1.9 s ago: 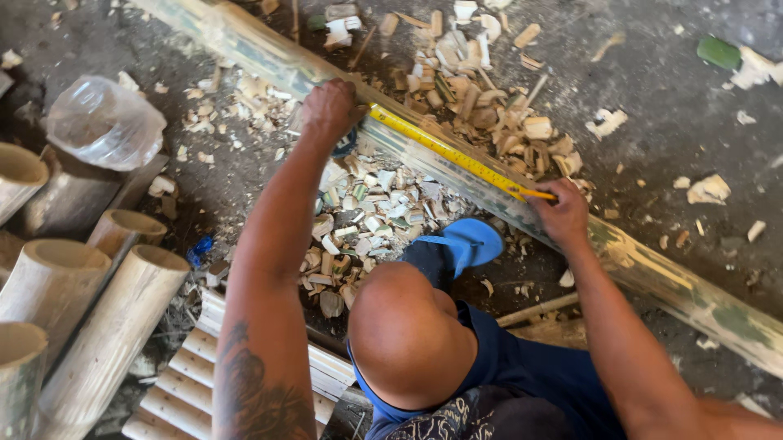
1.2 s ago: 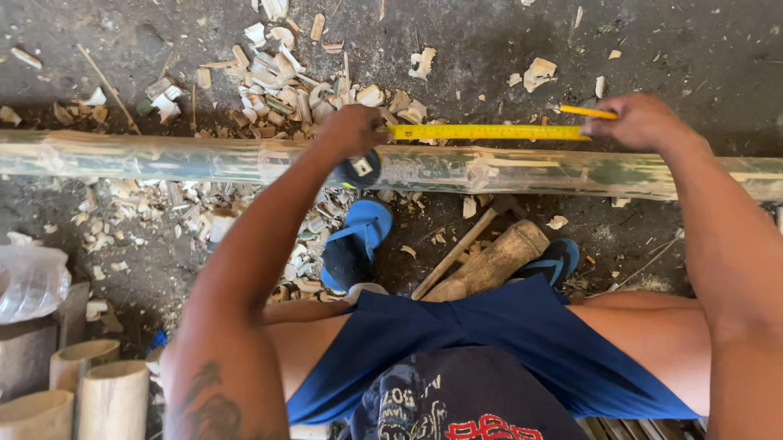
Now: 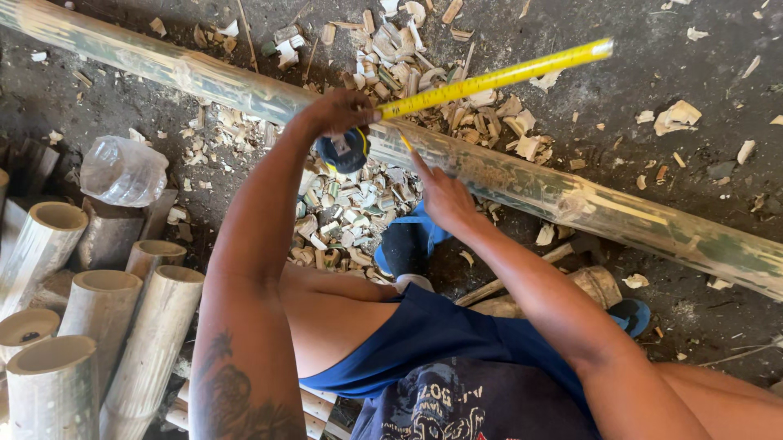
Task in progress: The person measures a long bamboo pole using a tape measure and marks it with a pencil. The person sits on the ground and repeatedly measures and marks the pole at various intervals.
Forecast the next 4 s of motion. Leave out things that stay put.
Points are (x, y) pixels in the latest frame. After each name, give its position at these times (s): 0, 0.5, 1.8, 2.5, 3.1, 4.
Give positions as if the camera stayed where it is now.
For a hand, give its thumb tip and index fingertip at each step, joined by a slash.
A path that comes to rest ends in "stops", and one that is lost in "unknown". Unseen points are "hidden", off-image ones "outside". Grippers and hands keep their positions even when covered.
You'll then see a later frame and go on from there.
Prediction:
tape measure with black case and yellow blade: (343, 148) (379, 196) (387, 180) (375, 177) (360, 165) (331, 158)
yellow pencil: (407, 145) (432, 157) (613, 135) (619, 150) (572, 161) (539, 160)
left hand: (378, 118)/(371, 120) (400, 161)/(395, 143) (410, 147)/(405, 143) (412, 155)/(403, 155) (400, 149)/(386, 149) (355, 133)/(338, 126)
right hand: (431, 187)/(413, 149) (445, 193)/(442, 151) (603, 159)/(604, 155) (603, 176)/(603, 169) (567, 177)/(580, 177) (535, 177)/(548, 177)

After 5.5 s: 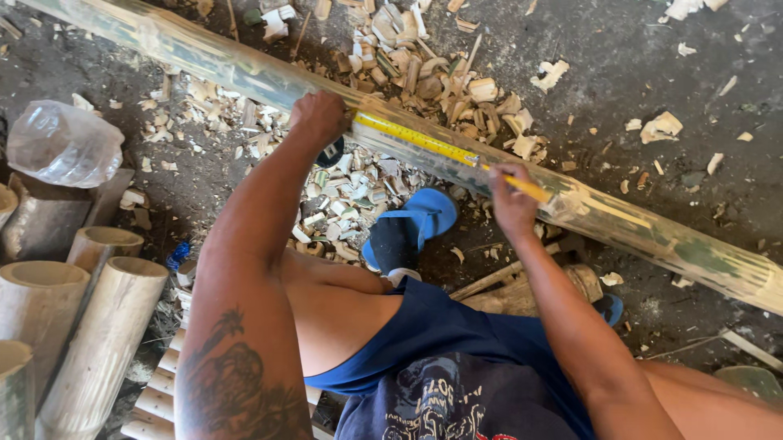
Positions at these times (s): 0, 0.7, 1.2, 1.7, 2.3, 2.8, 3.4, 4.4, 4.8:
tape measure with black case and yellow blade: (330, 152) (330, 151) (401, 155) (419, 173) (421, 183) (424, 181) (454, 190) (619, 273) (630, 275)
yellow pencil: (519, 185) (505, 195) (593, 156) (699, 218) (719, 228) (708, 226) (741, 230) outside outside
left hand: (353, 118)/(335, 119) (352, 120)/(334, 120) (442, 137)/(428, 142) (462, 157)/(444, 149) (455, 160)/(434, 148) (453, 159)/(427, 143) (487, 171)/(469, 154) (690, 255)/(682, 231) (693, 260)/(685, 231)
right hand: (496, 171)/(493, 172) (484, 176)/(486, 180) (589, 154)/(599, 140) (684, 238)/(686, 235) (696, 251)/(700, 248) (687, 249)/(691, 246) (715, 252)/(714, 250) outside outside

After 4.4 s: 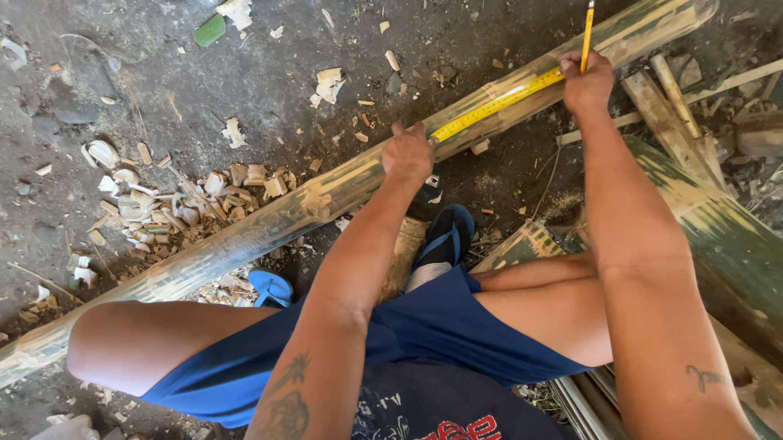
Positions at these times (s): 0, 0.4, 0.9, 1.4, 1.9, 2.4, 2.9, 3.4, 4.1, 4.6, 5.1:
yellow pencil: (587, 37) (570, 44) (543, 54) (539, 58) (540, 58) (542, 57) (621, 50) (579, 57) (559, 68) (550, 77) (548, 80)
right hand: (565, 64)/(565, 62) (555, 69)/(557, 65) (535, 77)/(535, 76) (531, 81)/(531, 79) (531, 80)/(531, 81) (532, 80)/(531, 79) (582, 47)/(568, 66) (547, 76)/(551, 75) (535, 79)/(538, 76) (531, 81)/(534, 77) (534, 80)/(531, 75)

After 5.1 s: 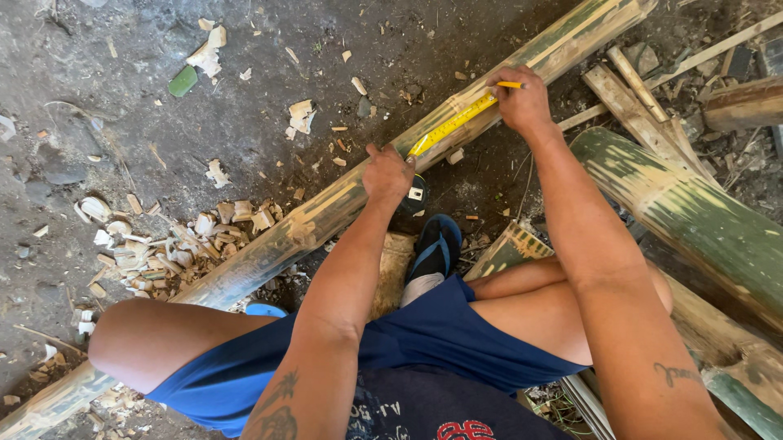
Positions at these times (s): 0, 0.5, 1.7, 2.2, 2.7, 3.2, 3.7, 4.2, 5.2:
tape measure with black case and yellow blade: (414, 194) (404, 194) (87, 387) (111, 367) (171, 350) (179, 340) (171, 345) stops
yellow pencil: (508, 84) (494, 89) (150, 274) (173, 261) (202, 272) (198, 262) (192, 269) (188, 271) (188, 283)
left hand: (415, 160)/(390, 155) (406, 156)/(386, 150) (101, 356)/(111, 354) (115, 339)/(116, 335) (150, 326)/(144, 320) (165, 319)/(157, 324) (160, 324)/(152, 329) stops
right hand: (495, 87)/(491, 82) (477, 96)/(480, 82) (155, 285)/(162, 275) (174, 277)/(187, 270) (213, 282)/(221, 275) (207, 277)/(216, 272) (199, 282)/(208, 275) (196, 284)/(202, 280) (190, 291)/(197, 282)

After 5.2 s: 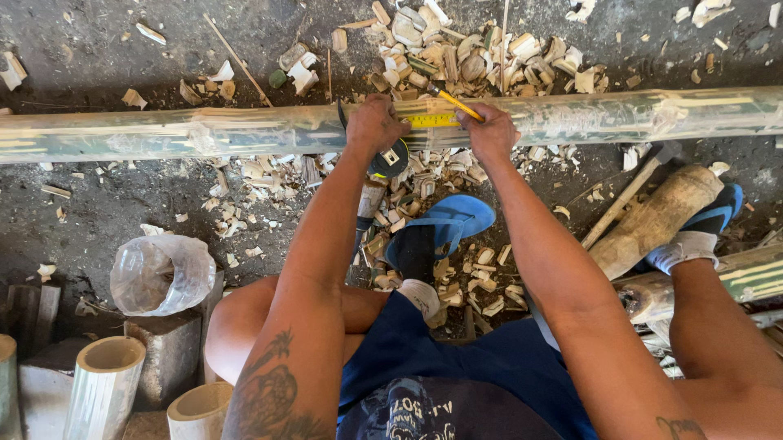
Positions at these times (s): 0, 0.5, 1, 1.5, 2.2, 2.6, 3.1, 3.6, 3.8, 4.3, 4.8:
tape measure with black case and yellow blade: (388, 158) (386, 159) (367, 159) stops
left hand: (409, 128)/(390, 125) (405, 130)/(388, 126) (386, 130)/(368, 123) stops

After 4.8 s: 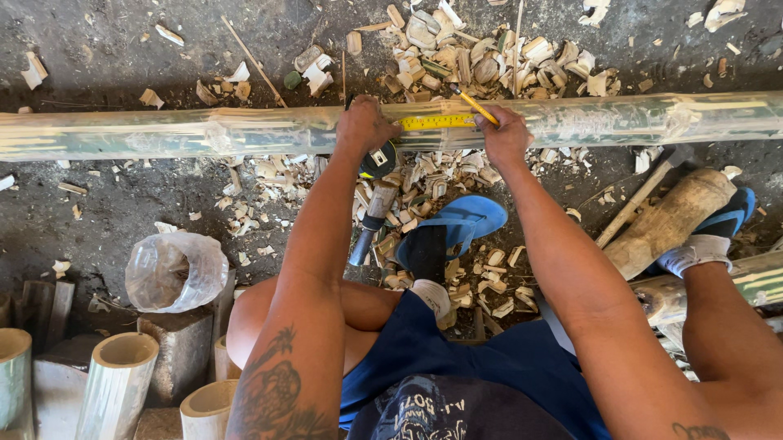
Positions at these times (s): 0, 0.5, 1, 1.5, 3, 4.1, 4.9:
yellow pencil: (478, 108) (479, 107) (505, 117) (507, 117) (506, 120) (490, 157) (477, 153)
left hand: (400, 131)/(379, 125) (400, 130)/(378, 123) (400, 134)/(383, 120) (400, 129)/(385, 117) (401, 129)/(371, 107) (401, 131)/(379, 111) (401, 132)/(383, 117)
right hand: (476, 117)/(476, 110) (477, 117)/(477, 111) (491, 136)/(492, 115) (496, 140)/(504, 117) (497, 141)/(506, 120) (463, 143)/(456, 135) (459, 143)/(458, 131)

